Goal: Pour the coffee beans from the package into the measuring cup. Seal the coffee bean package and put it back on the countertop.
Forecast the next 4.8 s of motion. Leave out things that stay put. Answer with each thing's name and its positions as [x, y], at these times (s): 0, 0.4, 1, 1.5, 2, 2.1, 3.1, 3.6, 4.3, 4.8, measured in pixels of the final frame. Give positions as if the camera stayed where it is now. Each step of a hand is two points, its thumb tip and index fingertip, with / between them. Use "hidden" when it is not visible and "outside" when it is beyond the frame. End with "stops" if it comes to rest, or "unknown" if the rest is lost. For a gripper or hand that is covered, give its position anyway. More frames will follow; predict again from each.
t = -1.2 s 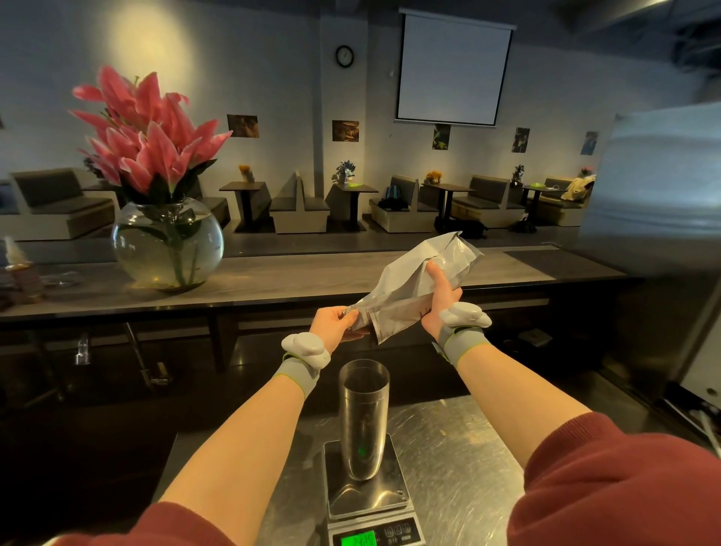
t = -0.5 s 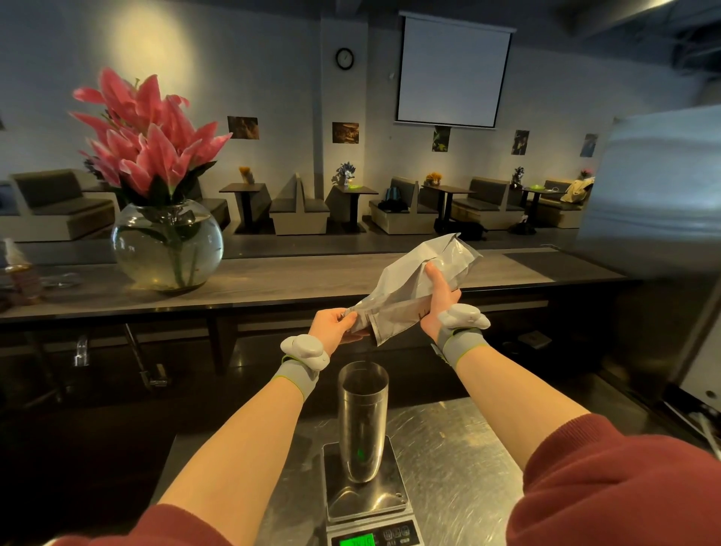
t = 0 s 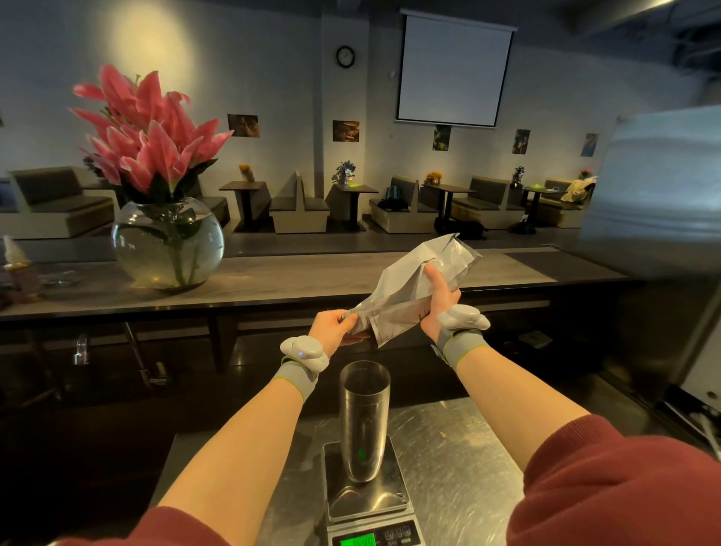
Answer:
silver coffee bean bag: [412, 287] [413, 287] [413, 287] [415, 289] [417, 297] [417, 300] [402, 315] [314, 295] [241, 437] [247, 447]
left hand: [355, 319]/[361, 322] [356, 318]/[362, 319] [356, 318]/[363, 321] [357, 322]/[364, 323] [359, 328]/[364, 330] [359, 330]/[364, 332] [354, 291]/[358, 299] [297, 234]/[300, 239] [235, 374]/[239, 383] [207, 424]/[226, 398]
right hand: [429, 264]/[449, 286] [430, 264]/[449, 287] [428, 264]/[450, 287] [428, 264]/[451, 286] [435, 275]/[456, 297] [437, 277]/[457, 302] [430, 303]/[422, 321] [329, 295]/[309, 304] [253, 414]/[253, 447] [250, 444]/[272, 425]

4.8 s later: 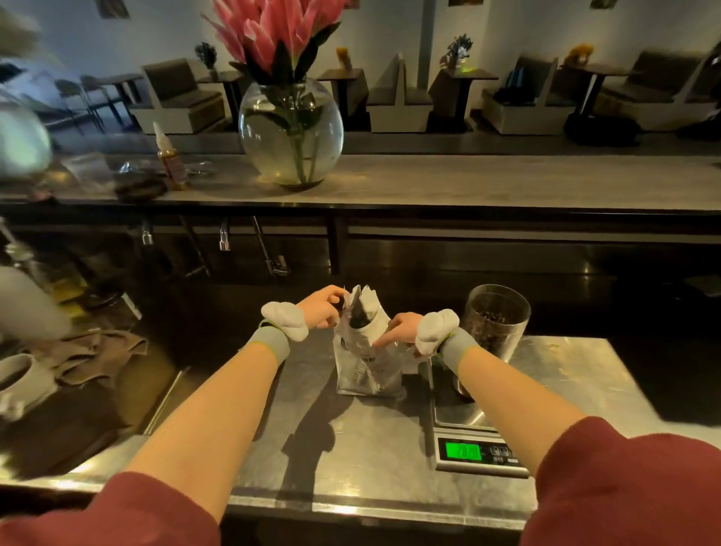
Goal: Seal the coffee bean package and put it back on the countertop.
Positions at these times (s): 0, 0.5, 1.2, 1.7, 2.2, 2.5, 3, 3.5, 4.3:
silver coffee bean bag: [367, 347] [367, 346] [371, 353] [375, 355] [376, 351] [376, 350] [375, 348] [374, 351] [380, 357]
left hand: [333, 321]/[347, 299] [355, 340]/[343, 311] [361, 321]/[365, 315] [367, 319]/[365, 321] [362, 316]/[357, 317] [364, 312]/[359, 317] [355, 303]/[352, 296] [364, 316]/[362, 296] [370, 319]/[370, 315]
right hand: [372, 346]/[388, 331] [371, 324]/[379, 314] [378, 321]/[376, 319] [370, 316]/[375, 314] [382, 311]/[391, 311] [381, 309]/[391, 309] [387, 304]/[393, 304] [382, 316]/[385, 311] [386, 318]/[390, 309]

